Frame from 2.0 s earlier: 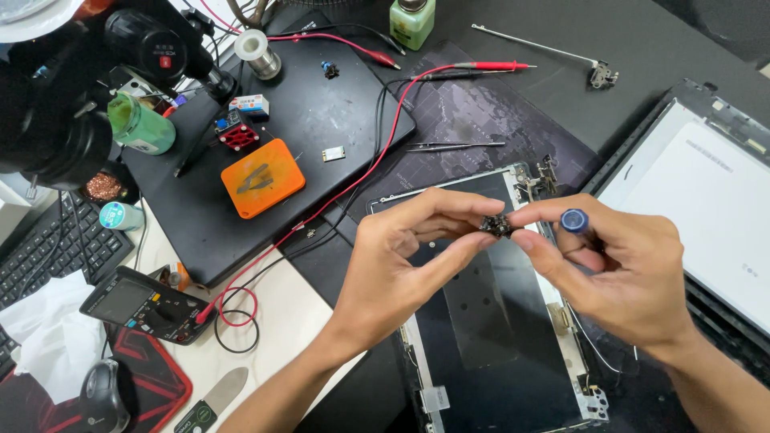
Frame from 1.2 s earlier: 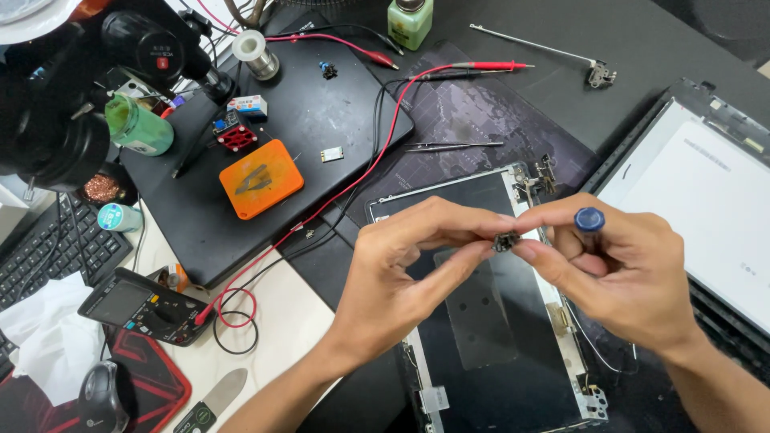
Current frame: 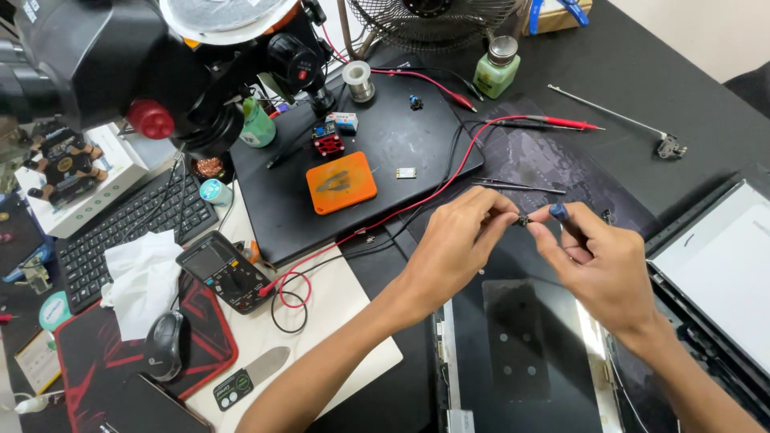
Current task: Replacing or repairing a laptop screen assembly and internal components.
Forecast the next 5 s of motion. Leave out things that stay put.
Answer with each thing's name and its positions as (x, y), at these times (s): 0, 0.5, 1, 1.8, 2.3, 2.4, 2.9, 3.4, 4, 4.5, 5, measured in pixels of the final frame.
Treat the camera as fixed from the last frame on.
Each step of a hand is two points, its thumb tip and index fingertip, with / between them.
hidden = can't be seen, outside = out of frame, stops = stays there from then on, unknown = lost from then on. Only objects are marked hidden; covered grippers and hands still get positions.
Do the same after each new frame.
black screwdriver with blue cap: (569, 225) (580, 220) (588, 223) (568, 228) (543, 209) (513, 176) (438, 136) (517, 120) (548, 161) (555, 155) (557, 156)
small broken hinge piece: (522, 220) (525, 217) (528, 218) (513, 237) (498, 218) (477, 190) (421, 155) (416, 155) (408, 157) stops
left hand: (513, 220)/(510, 210) (516, 207)/(517, 206) (511, 207)/(525, 204) (506, 240)/(507, 226) (483, 205)/(474, 189) (447, 173)/(433, 163) (411, 163)/(407, 165) (421, 155)/(427, 162) (439, 170)/(445, 178) stops
right hand: (533, 233)/(540, 215) (538, 232)/(539, 220) (542, 233)/(541, 221) (531, 249)/(528, 235) (512, 225)/(515, 219) (491, 197)/(496, 191) (429, 156)/(440, 154) (508, 147)/(503, 128) (552, 160)/(575, 141) (563, 151)/(587, 135) (564, 150)/(592, 140)

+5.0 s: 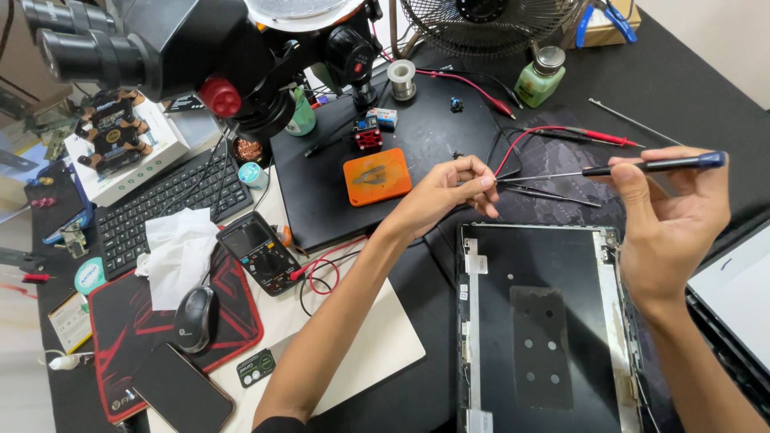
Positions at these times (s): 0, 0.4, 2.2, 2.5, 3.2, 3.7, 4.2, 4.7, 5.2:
black screwdriver with blue cap: (614, 170) (615, 174) (532, 180) (511, 182) (504, 185) (504, 185) (500, 181) stops
tiny screw: (497, 179) (508, 197) hidden hidden hidden hidden hidden hidden hidden
left hand: (488, 177)/(489, 185) (441, 316)/(424, 327) outside (447, 411)/(454, 406) (490, 262)/(480, 226) stops
right hand: (622, 165)/(653, 157) (622, 169)/(649, 155) (535, 188)/(569, 158) (511, 193)/(538, 164) (492, 200)/(533, 169) (487, 186)/(519, 164) (493, 183)/(517, 163) (499, 181)/(508, 166) (499, 182)/(518, 165)

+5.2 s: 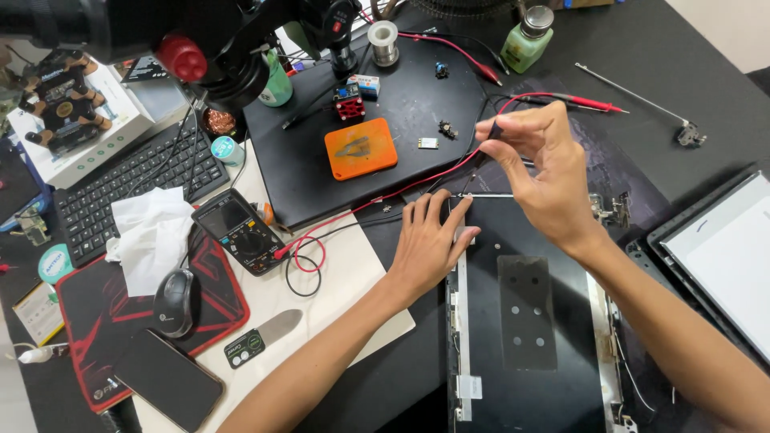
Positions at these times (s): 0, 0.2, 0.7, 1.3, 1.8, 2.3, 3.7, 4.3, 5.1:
black screwdriver with blue cap: (490, 141) (498, 126) (454, 127) (533, 225) (650, 276) (662, 283) (704, 88) (736, 96) (529, 195)
small broken hinge piece: (446, 129) (446, 129) (442, 132) (526, 229) (502, 112) stops
hinge with long metal bracket: (651, 103) (651, 103) (651, 103) (651, 103) (651, 103) (651, 103) (650, 85) (665, 52) (472, 166)
left hand: (477, 233)/(468, 197) (477, 234)/(467, 198) (473, 232)/(466, 200) (463, 230)/(464, 206) (462, 280)/(463, 255) (461, 290)/(467, 257) (462, 171)/(467, 145) (510, 185)/(519, 163) (492, 218)/(485, 195)
right hand: (488, 145)/(508, 125) (492, 118)/(513, 92) (443, 138)/(440, 123) (522, 238)/(522, 222) (623, 285)/(632, 257) (624, 284)/(617, 259) (682, 105)/(682, 99) (679, 113)/(693, 107) (491, 203)/(490, 194)

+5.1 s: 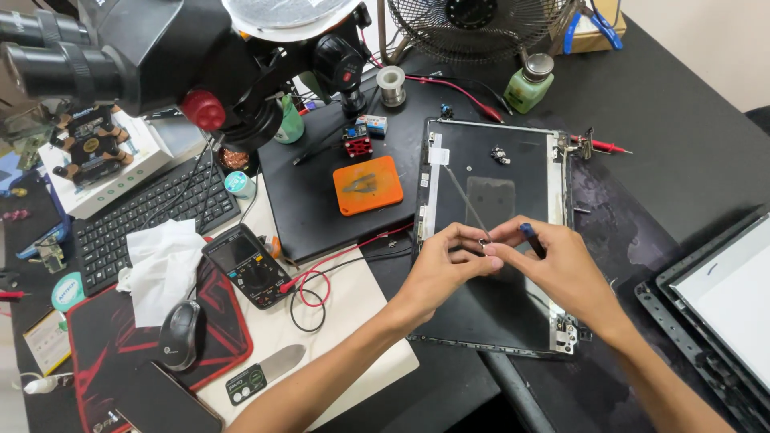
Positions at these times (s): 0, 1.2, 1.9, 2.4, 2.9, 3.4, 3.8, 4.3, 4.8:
black screwdriver with blue cap: (533, 241) (565, 229) (544, 249) (593, 239) (653, 291) (677, 383) (668, 376) (674, 380) (678, 381)
hinge with long metal bracket: (474, 213) (590, 201) (475, 202) (436, 245) (501, 299) (554, 362) (548, 349) (545, 350) (537, 350)
left hand: (495, 262)/(488, 238) (480, 246)/(483, 225) (506, 270)/(504, 265) (486, 237)/(503, 225) (552, 298)/(566, 282) (488, 370)/(489, 361) (480, 358)/(487, 341) (465, 358)/(484, 339) (466, 371)/(479, 344)
right hand: (494, 248)/(494, 238) (520, 233)/(511, 225) (500, 257)/(504, 249) (532, 243)/(543, 212) (600, 292)/(611, 272) (631, 371)/(643, 351) (625, 366)/(637, 344) stops

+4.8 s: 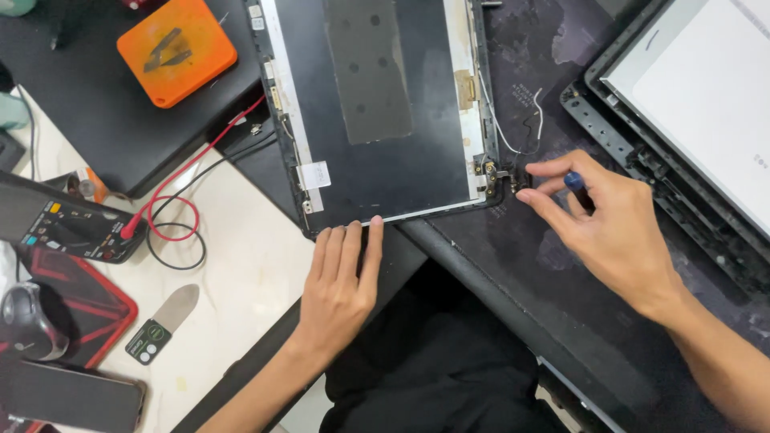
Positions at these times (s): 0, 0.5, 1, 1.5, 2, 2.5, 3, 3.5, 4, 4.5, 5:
black screwdriver with blue cap: (580, 192) (576, 190) (577, 189) (581, 195) (599, 154) (658, 131) (646, 124) (599, 118) (598, 113) (609, 111) (612, 107)
hinge with long metal bracket: (427, 212) (432, 208) (433, 209) (435, 219) (429, 214) (443, 240) stops
small flat-headed silver screw: outside outside outside outside outside outside (367, 25) (422, 73) (426, 77) (429, 76) (432, 74)
left hand: (370, 251)/(374, 220) (414, 284)/(383, 233) (404, 276)/(384, 235) (352, 274)/(354, 234) (354, 266)/(349, 232) (332, 66)/(324, 62) (321, 25)/(330, 5) (407, 72)/(415, 69) (410, 81)/(420, 81) (409, 81)/(422, 80) (415, 83)/(428, 81)
right hand: (525, 196)/(536, 170) (523, 201)/(532, 171) (525, 201)/(536, 176) (534, 209)/(545, 178) (554, 180)/(564, 141) (636, 139)/(656, 116) (644, 130)/(672, 111) (638, 124)/(651, 117) (637, 134)/(647, 131) (662, 132)/(668, 127) (660, 121)/(667, 122)

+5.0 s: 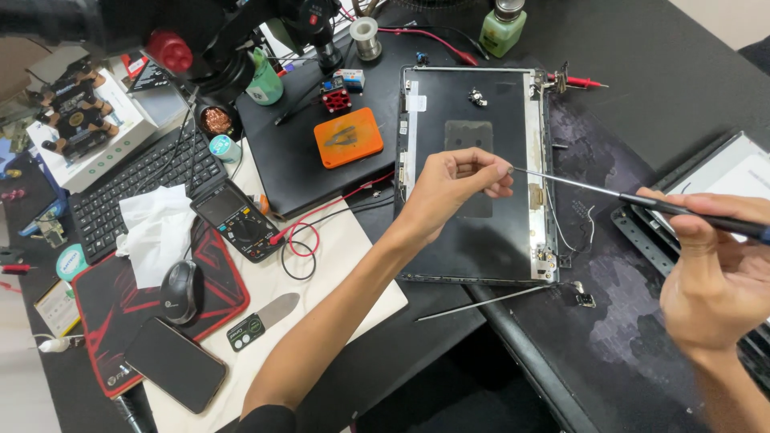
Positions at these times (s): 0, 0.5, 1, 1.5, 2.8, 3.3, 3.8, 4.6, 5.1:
black screwdriver with blue cap: (647, 203) (656, 210) (651, 203) (652, 207) (666, 207) (666, 206) (652, 201) (638, 207) (729, 220)
small flat-headed silver screw: (513, 167) (517, 173) (514, 172) (513, 173) (520, 172) (523, 175) (513, 174) (509, 174) (597, 227)
left hand: (500, 168)/(509, 171) (502, 171)/(509, 174) (504, 169)/(510, 174) (503, 171)/(510, 175) (506, 171)/(515, 177) (511, 173)/(518, 179) (504, 172)/(511, 178) (501, 173)/(507, 177) (529, 206)/(523, 188)
right hand: (685, 216)/(694, 220) (683, 217)/(701, 216) (683, 214)/(694, 218) (687, 219)/(698, 223) (700, 212)/(718, 215) (696, 212)/(713, 208) (682, 202)/(694, 203) (662, 207)/(696, 214) (760, 215)/(769, 203)

